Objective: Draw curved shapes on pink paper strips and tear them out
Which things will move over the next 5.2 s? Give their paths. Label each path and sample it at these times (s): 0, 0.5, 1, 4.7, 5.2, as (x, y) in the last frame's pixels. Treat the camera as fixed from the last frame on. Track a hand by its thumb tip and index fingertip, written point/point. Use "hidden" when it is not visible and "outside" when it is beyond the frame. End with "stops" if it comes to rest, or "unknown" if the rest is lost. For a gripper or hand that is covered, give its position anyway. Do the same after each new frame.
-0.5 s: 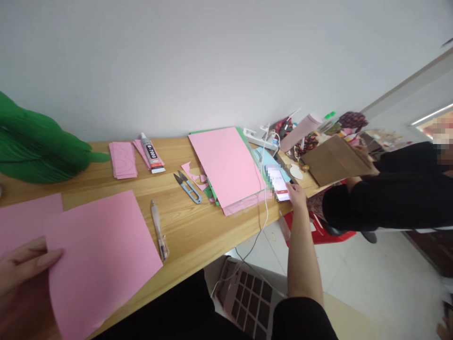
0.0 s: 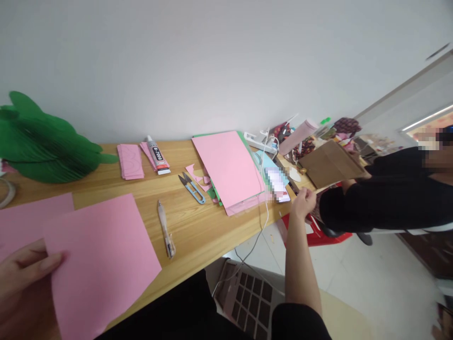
pink paper sheet: hidden (102, 287) (100, 296) (59, 330) outside
white pen: (166, 229) (166, 229) (166, 229) (166, 229) (162, 205)
right hand: (302, 184)/(298, 185) (103, 330)/(115, 246) (67, 321)/(79, 275) (217, 214)/(215, 211) (171, 220)/(166, 209)

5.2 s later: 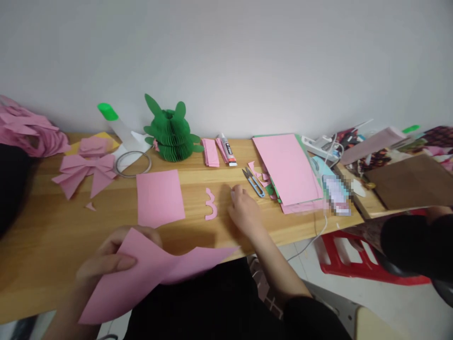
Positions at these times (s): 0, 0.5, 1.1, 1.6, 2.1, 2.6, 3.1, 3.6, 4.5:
pink paper sheet: (152, 271) (146, 274) (146, 280) (166, 271) (207, 247) (201, 223) (200, 218) (188, 226) (187, 228)
white pen: (231, 191) (218, 187) (243, 168) (253, 193) stops
wavy pink paper cutout: (211, 204) (211, 203) (232, 181) stops
left hand: (134, 261)/(150, 253) (125, 268)/(142, 258) (128, 264)/(146, 255) (143, 251)/(161, 246) unknown
right hand: (238, 204)/(232, 195) (206, 197)/(215, 197) (238, 174)/(240, 176) (243, 197)/(232, 200) (233, 205)/(235, 203) (232, 193)/(233, 188) (232, 197)/(234, 191) (235, 202)/(236, 198) (233, 211)/(240, 201)

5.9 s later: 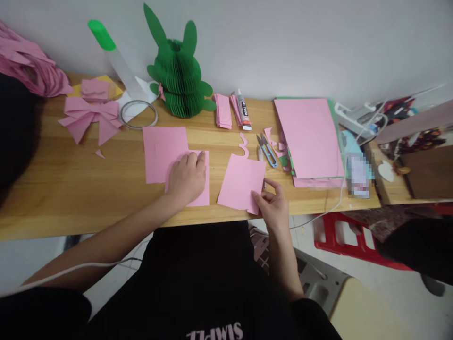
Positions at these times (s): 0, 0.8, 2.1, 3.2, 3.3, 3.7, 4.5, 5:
notched pink paper piece: (241, 184) (223, 193) (232, 103) (226, 92) (226, 92) (227, 91) (232, 102) (236, 108)
left hand: (200, 167)/(202, 152) (232, 177)/(233, 173) (225, 87)/(221, 74) (230, 89)/(238, 31) unknown
right hand: (251, 190)/(262, 181) (235, 177)/(236, 174) unknown

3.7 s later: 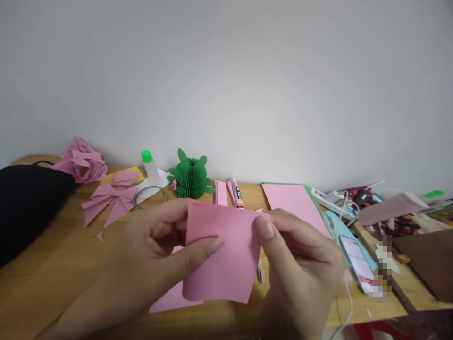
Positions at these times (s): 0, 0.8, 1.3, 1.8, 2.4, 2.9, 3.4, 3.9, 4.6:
notched pink paper piece: (222, 253) (225, 255) (227, 261) (228, 249) (209, 262) (198, 327) (213, 317) stops
left hand: (222, 241)/(227, 224) (209, 207)/(208, 209) (203, 205)/(206, 215) (227, 226)/(224, 211) (209, 242)/(200, 252) (202, 295)/(204, 285) outside/(223, 314) (212, 334)/(220, 313) (211, 335)/(220, 313)
right hand: (253, 221)/(250, 225) (256, 216)/(251, 226) (254, 216)/(250, 227) (255, 208)/(252, 225) (253, 249)/(253, 270) (221, 338)/outside outside stops

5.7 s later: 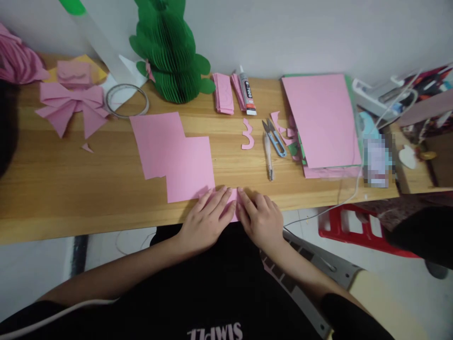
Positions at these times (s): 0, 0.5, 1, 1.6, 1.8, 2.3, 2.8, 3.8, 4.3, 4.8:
notched pink paper piece: (223, 205) (222, 206) (219, 207) (219, 209) (216, 199) (220, 157) (217, 149) (226, 162) (224, 164) (216, 178)
left hand: (223, 213)/(232, 202) (217, 213)/(229, 202) (197, 217)/(209, 206) (202, 222)/(206, 204) (201, 197)/(206, 188) (203, 143)/(206, 156) (223, 130)/(219, 150) (214, 182)/(197, 161) (218, 184)/(217, 185) unknown
right hand: (239, 203)/(237, 189) (237, 203)/(239, 189) (238, 203)/(239, 190) (225, 196)/(223, 197) (223, 187)/(220, 192) (238, 151)/(235, 157) (232, 138)/(223, 145) (231, 176)/(227, 193) (221, 184)/(220, 190) (223, 197)/(224, 200)

